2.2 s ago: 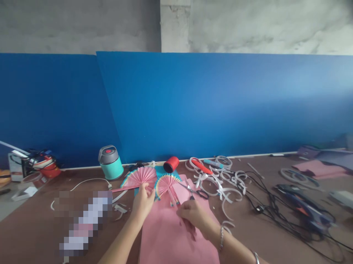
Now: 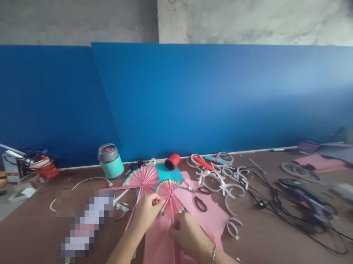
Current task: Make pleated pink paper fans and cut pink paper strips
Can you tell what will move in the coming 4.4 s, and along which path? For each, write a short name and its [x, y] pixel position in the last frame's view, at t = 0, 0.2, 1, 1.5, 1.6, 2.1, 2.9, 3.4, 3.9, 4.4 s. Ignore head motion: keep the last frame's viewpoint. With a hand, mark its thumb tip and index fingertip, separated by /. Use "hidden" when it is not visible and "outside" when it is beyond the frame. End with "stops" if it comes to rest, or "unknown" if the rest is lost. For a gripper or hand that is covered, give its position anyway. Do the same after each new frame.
left hand: [163, 201]/[162, 208] [165, 205]/[165, 212] [165, 204]/[165, 213] [171, 208]/[167, 212] [171, 210]/[167, 211] stops

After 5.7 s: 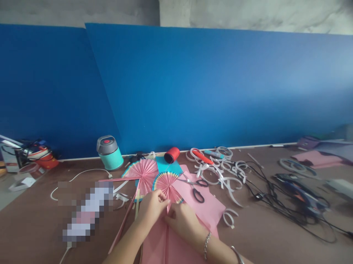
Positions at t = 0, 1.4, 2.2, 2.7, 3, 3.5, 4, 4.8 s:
small pleated pink fan with yellow and blue rim: [167, 188] [160, 182] [160, 182] [161, 177] [161, 176] [159, 180] [156, 177] [155, 178]
black-handled scissors: [195, 187] [200, 177] [203, 180] stops
small pink paper sheet: [204, 206] [204, 206] [204, 206] [203, 193] [201, 188] [205, 186] [199, 208] [193, 201]
left hand: [165, 201]/[165, 202] [166, 201]/[176, 196] [179, 200]/[184, 201] [168, 190]/[175, 179] [168, 186]/[174, 173] [173, 192]/[172, 171] [153, 187]/[158, 174] [168, 220]/[171, 220]
right hand: [170, 218]/[170, 222] [200, 180]/[198, 180] [201, 183]/[199, 186] [189, 211]/[187, 203] [195, 198]/[190, 198] [212, 174]/[206, 171] [199, 206]/[191, 209] [199, 209]/[200, 214]

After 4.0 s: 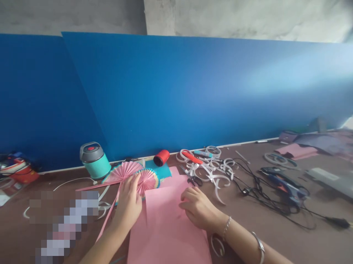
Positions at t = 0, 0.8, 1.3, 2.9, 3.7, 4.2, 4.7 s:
small pink paper sheet: [170, 205] [167, 201] [168, 200] [166, 201] [168, 200] [165, 199] [163, 199]
left hand: [140, 193]/[146, 177] [157, 226]/[159, 225] [152, 219]/[154, 223] [151, 224]/[168, 220] [136, 240]/[145, 246] [137, 232]/[142, 245] [150, 223]/[154, 230]
right hand: [188, 207]/[180, 211] [189, 210]/[189, 216] [188, 206]/[192, 211] [186, 212]/[182, 217] [204, 215]/[203, 219] [186, 212]/[188, 218] [182, 213]/[181, 216]

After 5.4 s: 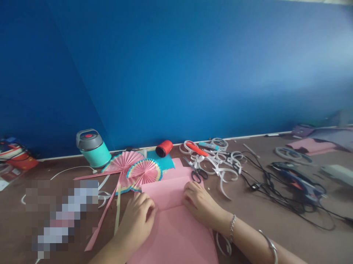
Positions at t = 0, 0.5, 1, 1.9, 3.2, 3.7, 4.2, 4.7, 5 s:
left hand: [151, 207]/[154, 213] [152, 206]/[155, 209] [153, 214]/[163, 216] [140, 225]/[148, 230] [145, 212]/[150, 216] [147, 212]/[164, 207] [161, 228]/[169, 214] [160, 229]/[170, 215] [154, 229]/[165, 217]
right hand: [186, 198]/[188, 205] [185, 199]/[186, 199] [186, 206]/[177, 208] [188, 202]/[191, 210] [190, 200]/[188, 202] [183, 206]/[173, 206] [181, 211]/[172, 206] [184, 216]/[176, 212] [201, 208]/[198, 211]

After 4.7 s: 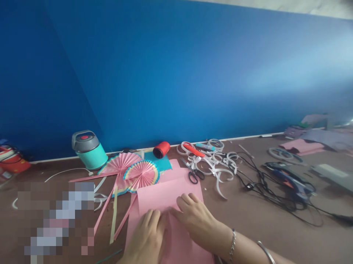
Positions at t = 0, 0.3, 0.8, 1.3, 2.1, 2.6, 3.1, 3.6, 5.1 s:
left hand: [157, 231]/[167, 217] [151, 231]/[162, 218] [149, 230]/[161, 217] [143, 215]/[149, 214] [143, 211]/[149, 214] [149, 213]/[163, 212] [136, 223]/[148, 225] [135, 213]/[141, 211] [144, 206]/[148, 213]
right hand: [181, 217]/[173, 214] [198, 209]/[195, 212] [185, 204]/[189, 212] [185, 203]/[188, 211] [186, 197]/[185, 202] [178, 208]/[167, 208] [198, 202]/[189, 202] [191, 197]/[192, 205] [190, 191]/[189, 197]

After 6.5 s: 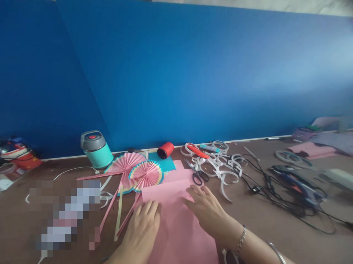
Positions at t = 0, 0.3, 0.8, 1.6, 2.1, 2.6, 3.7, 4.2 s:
left hand: [147, 218]/[159, 208] [140, 223]/[151, 215] [141, 218]/[147, 220] [145, 207]/[149, 214] [145, 203]/[147, 210] [145, 207]/[165, 197] [141, 211]/[148, 215] [147, 205]/[151, 211]
right hand: [196, 205]/[184, 200] [202, 202]/[198, 204] [198, 194]/[197, 200] [192, 193]/[192, 199] [194, 191]/[193, 195] [188, 196]/[174, 193] [187, 194]/[186, 197] [188, 193]/[189, 200]

